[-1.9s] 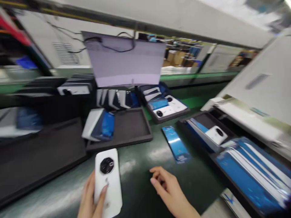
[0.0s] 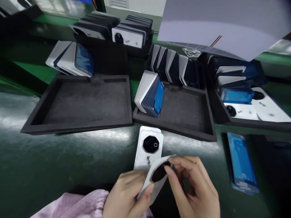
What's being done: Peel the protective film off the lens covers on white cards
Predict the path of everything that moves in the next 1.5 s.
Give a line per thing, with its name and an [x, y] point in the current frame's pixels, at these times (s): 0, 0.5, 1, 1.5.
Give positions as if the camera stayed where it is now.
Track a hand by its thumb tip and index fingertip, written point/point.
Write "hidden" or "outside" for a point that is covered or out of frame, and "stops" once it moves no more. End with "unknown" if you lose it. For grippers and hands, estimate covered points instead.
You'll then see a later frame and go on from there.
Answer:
right hand: [170, 167]/[168, 162] [172, 170]/[168, 174] [173, 167]/[171, 168] [175, 166]/[171, 169]

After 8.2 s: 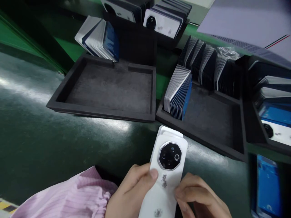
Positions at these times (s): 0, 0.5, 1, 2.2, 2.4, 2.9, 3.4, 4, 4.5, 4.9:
white card with black lens cover: [164, 180] [166, 176] [168, 184] [175, 192] [176, 193] [177, 196] [175, 194] [183, 198] [176, 192] [177, 199]
clear protective lens film: hidden hidden [208, 217] [220, 211] [185, 178] [181, 172] [176, 169] [183, 179] [207, 213] [180, 181]
left hand: [155, 168]/[159, 172] [160, 161]/[165, 175] [166, 165]/[164, 186] unknown

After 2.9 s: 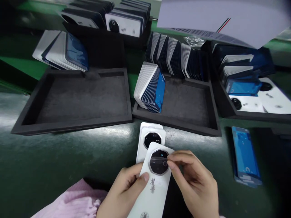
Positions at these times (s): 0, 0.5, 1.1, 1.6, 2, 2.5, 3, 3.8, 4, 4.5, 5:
white card with black lens cover: [153, 183] [153, 183] [157, 184] [152, 181] [154, 187] [154, 186] [155, 184] [192, 158] stops
white card with black lens cover: hidden hidden hidden hidden hidden hidden hidden [151, 160] [157, 158] [149, 175] [153, 180]
clear protective lens film: [159, 161] [158, 160] [162, 166] [176, 191] [160, 169] [161, 167] [161, 164] hidden hidden hidden hidden
left hand: [153, 169]/[159, 175] [151, 170]/[156, 176] [152, 177]/[153, 193] [151, 169]/[154, 185] [154, 173]/[154, 193] [154, 172]/[152, 191] [154, 171]/[152, 191] [139, 162]/[146, 146] [139, 162]/[146, 148] [146, 167]/[151, 179] [150, 177]/[157, 186]
right hand: [169, 161]/[169, 162] [175, 153]/[176, 146] [170, 159]/[170, 151] [187, 181]/[190, 191] [167, 164]/[169, 170] [169, 163]/[171, 169] [173, 154]/[178, 149] [160, 153]/[168, 155] [156, 153]/[165, 163] [157, 168]/[161, 169] [166, 163]/[165, 155]

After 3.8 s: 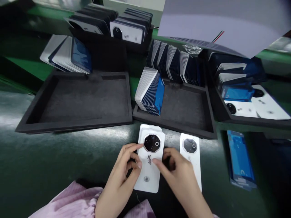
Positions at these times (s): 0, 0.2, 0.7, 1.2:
white card with black lens cover: [150, 160] [155, 159] [147, 175] [151, 180]
left hand: [138, 162]/[145, 147] [138, 162]/[145, 149] [144, 167]/[149, 179] [149, 176]/[155, 185]
right hand: [158, 154]/[166, 156] [155, 154]/[163, 164] [155, 168]/[159, 170] [164, 163]/[163, 156]

